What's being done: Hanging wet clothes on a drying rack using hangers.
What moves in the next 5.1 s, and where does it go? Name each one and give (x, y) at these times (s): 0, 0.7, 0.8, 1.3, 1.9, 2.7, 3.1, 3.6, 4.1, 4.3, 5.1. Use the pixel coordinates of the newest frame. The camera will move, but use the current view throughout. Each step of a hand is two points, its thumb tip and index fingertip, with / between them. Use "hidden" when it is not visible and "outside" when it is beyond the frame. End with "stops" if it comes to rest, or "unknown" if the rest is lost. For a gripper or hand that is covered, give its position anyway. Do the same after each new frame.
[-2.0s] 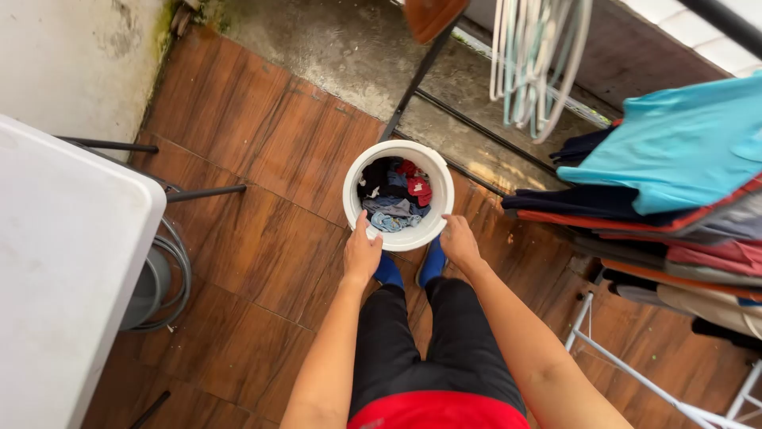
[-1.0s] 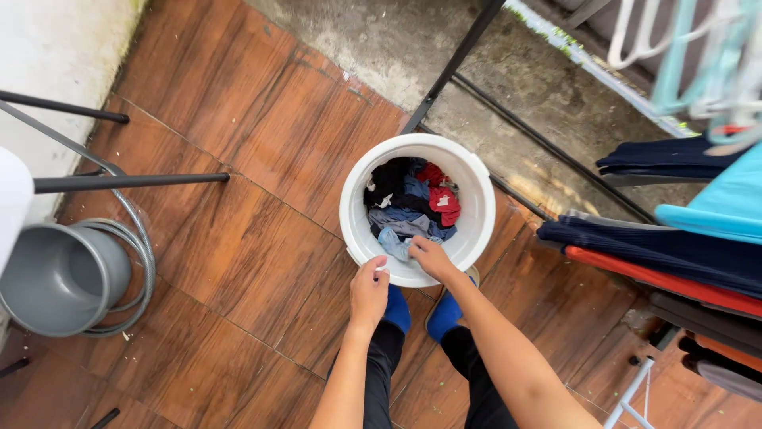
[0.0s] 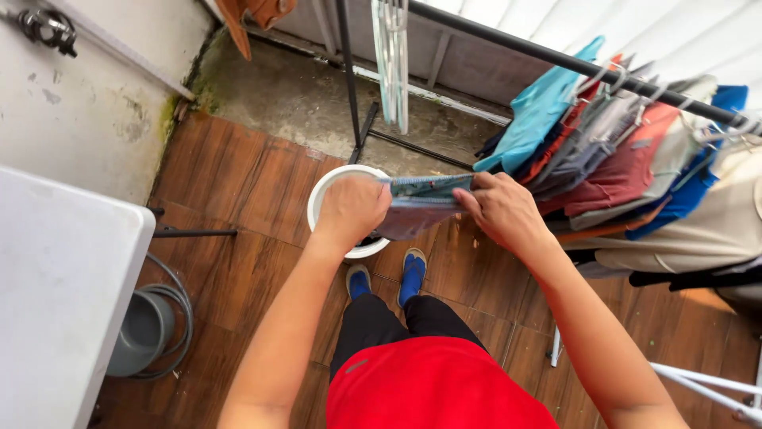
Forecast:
light blue patterned underwear: (419, 205) (548, 263) (558, 279) (620, 421) outside outside outside outside outside outside outside
left hand: (388, 191)/(373, 201) (502, 202)/(485, 209) (522, 217)/(498, 220) (580, 335)/(593, 334) outside outside outside outside outside outside (755, 357)/outside
right hand: (454, 203)/(467, 200) (590, 274)/(594, 265) (589, 286)/(594, 277) (650, 412)/(656, 401) outside outside outside outside outside outside outside

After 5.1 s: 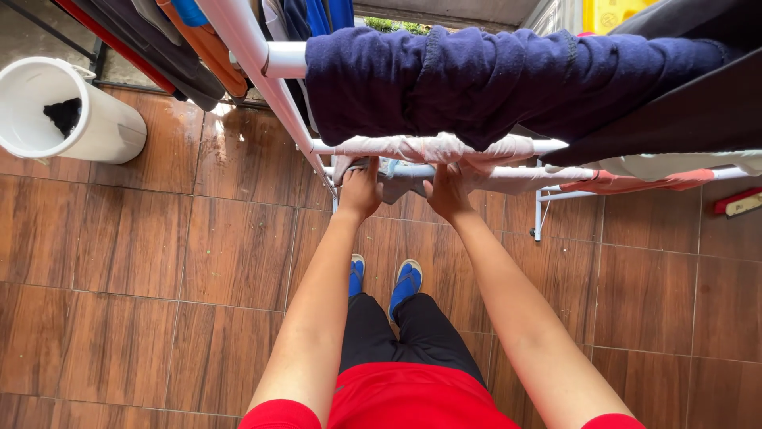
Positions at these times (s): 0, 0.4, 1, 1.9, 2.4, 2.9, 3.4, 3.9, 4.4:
light blue patterned underwear: (402, 180) (388, 173) (415, 181) (415, 189) (414, 179) (423, 171) (412, 189) (413, 230) (413, 230)
left hand: (379, 182)/(373, 148) (367, 167)/(368, 159) (361, 166)/(343, 170) (362, 206)/(365, 202) (423, 216)/(430, 188) (400, 194)/(399, 163) (387, 203)/(387, 178) (372, 261)/(367, 223) (229, 310)/(194, 277)
right hand: (424, 179)/(436, 153) (414, 191)/(403, 165) (386, 199)/(373, 166) (447, 188)/(454, 183) (505, 174)/(500, 166) (452, 214)/(455, 206) (430, 204)/(431, 178) (399, 252)/(405, 218) (258, 278)/(246, 246)

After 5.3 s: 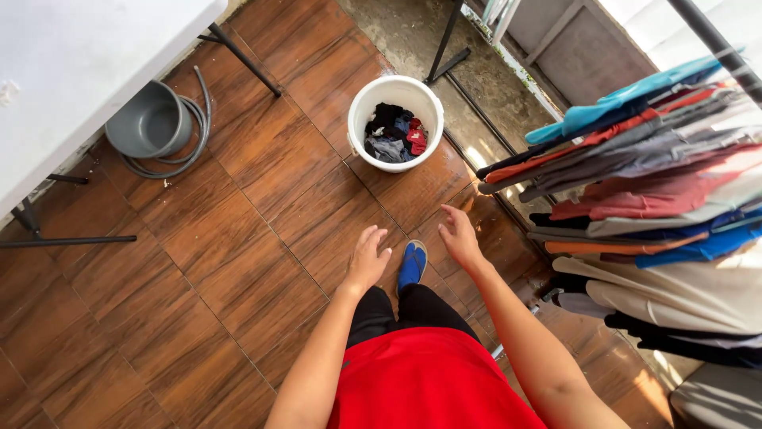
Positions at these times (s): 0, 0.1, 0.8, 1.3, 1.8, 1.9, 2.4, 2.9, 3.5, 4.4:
small dark blue shirt: (402, 125) (402, 125) (402, 125) (404, 119) (408, 98) (408, 92) (417, 85) (448, 43) (460, 44) (467, 49)
left hand: (389, 251)/(385, 232) (387, 233)/(382, 215) (387, 127)/(385, 120) (391, 117)/(390, 111) (387, 108)/(387, 113) (388, 96)/(389, 110) (406, 45)/(418, 45) outside (441, 22)/(446, 25) outside
right hand: (439, 228)/(442, 207) (437, 211)/(440, 192) (411, 139)/(417, 135) (401, 120)/(409, 109) (413, 95)/(412, 98) (419, 85)/(418, 88) (458, 90)/(444, 101) (504, 59)/(511, 66) (510, 39)/(507, 29) (491, 65)/(484, 61)

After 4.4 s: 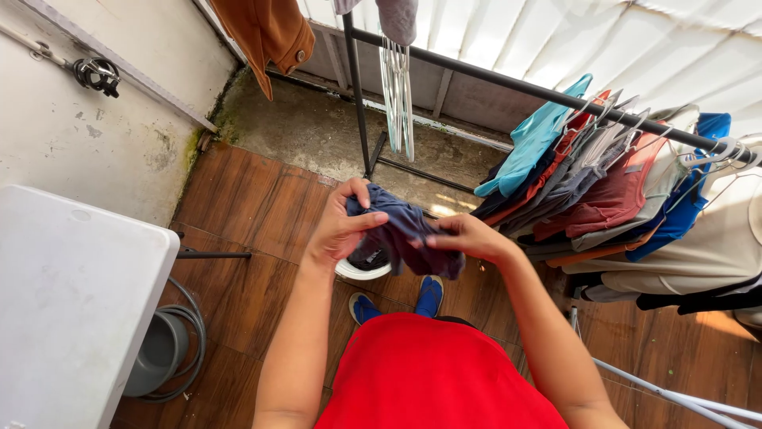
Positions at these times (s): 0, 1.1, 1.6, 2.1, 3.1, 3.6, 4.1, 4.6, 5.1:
small dark blue shirt: (402, 231) (357, 169) (277, 167) (295, 164) (326, 177) (389, 198) (456, 214) (420, 235) (415, 232)
pale teal wire hanger: hidden hidden hidden (380, 111) (385, 195) (437, 194) (498, 213) (464, 228) (480, 235)
left hand: (382, 216)/(360, 204) (356, 199)/(345, 197) (319, 170)/(314, 182) (321, 159)/(324, 181) (325, 151)/(345, 145) (349, 169)/(328, 141) (431, 259)/(433, 257) (434, 247)/(451, 229) (405, 259)/(381, 231)
right hand: (432, 241)/(422, 229) (380, 142)/(380, 134) (380, 93)/(393, 79) (376, 88)/(381, 94) (364, 222)/(372, 192) (429, 206)/(423, 185) (489, 187)/(485, 181) (449, 234)/(466, 230) (457, 217)/(481, 213)

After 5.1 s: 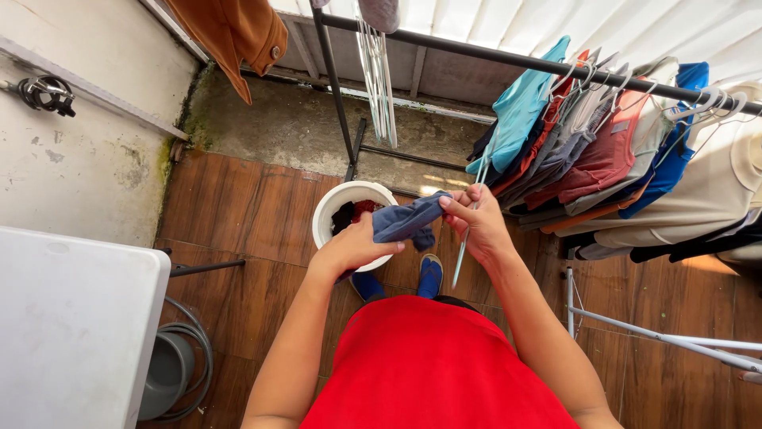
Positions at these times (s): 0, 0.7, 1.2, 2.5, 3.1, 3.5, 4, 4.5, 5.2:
small dark blue shirt: (407, 222) (415, 219) (380, 220) (388, 189) (435, 207) (436, 218) (425, 206) (418, 172) (432, 211)
pale teal wire hanger: (472, 214) (476, 201) (455, 184) (473, 203) (513, 178) (515, 179) (529, 193) (504, 207) (522, 202)
left hand: (401, 248)/(372, 223) (400, 204)/(402, 209) (376, 185)/(394, 189) (377, 158)/(395, 145) (486, 242)/(491, 207) (363, 192)/(370, 192) (304, 123)/(310, 120) (372, 143)/(384, 110) (398, 185)/(413, 184)
right hand: (447, 200)/(470, 193) (451, 184)/(475, 183) (477, 198)/(466, 173) (399, 204)/(389, 206) (395, 195)/(386, 184) (415, 203)/(409, 190) (423, 195)/(423, 182) (412, 213)/(403, 200) (420, 210)/(414, 196)

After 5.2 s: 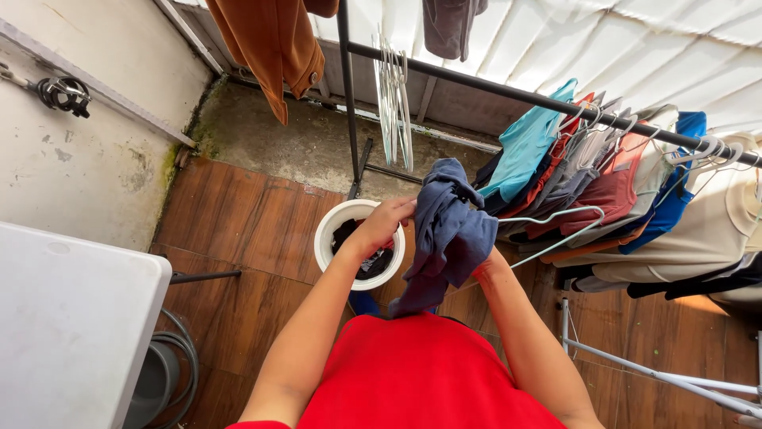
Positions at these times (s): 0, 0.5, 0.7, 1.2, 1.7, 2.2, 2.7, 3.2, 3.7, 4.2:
small dark blue shirt: (446, 232) (444, 223) (443, 227) (447, 226) (456, 229) (449, 230) (458, 226) (478, 220) (487, 223) (454, 203)
pale teal wire hanger: (536, 231) (542, 224) (550, 224) (556, 221) (540, 208) (530, 213) (525, 194) (461, 204) (396, 215) (402, 197)
left hand: (416, 205)/(429, 205) (399, 209)/(420, 193) (392, 196)/(406, 181) (406, 186)/(425, 183) (432, 209)/(437, 208) (423, 207)/(431, 200) (416, 225)/(428, 217) (405, 218)/(414, 213) (400, 190)/(401, 194) (416, 166)/(415, 167)
right hand: (435, 231)/(430, 217) (452, 214)/(441, 202) (460, 213)/(446, 201) (469, 210)/(459, 198) (454, 228)/(448, 221) (464, 232)/(454, 227) (506, 203)/(487, 197) (573, 185)/(552, 170) (599, 200)/(581, 185) (529, 230)/(513, 225)

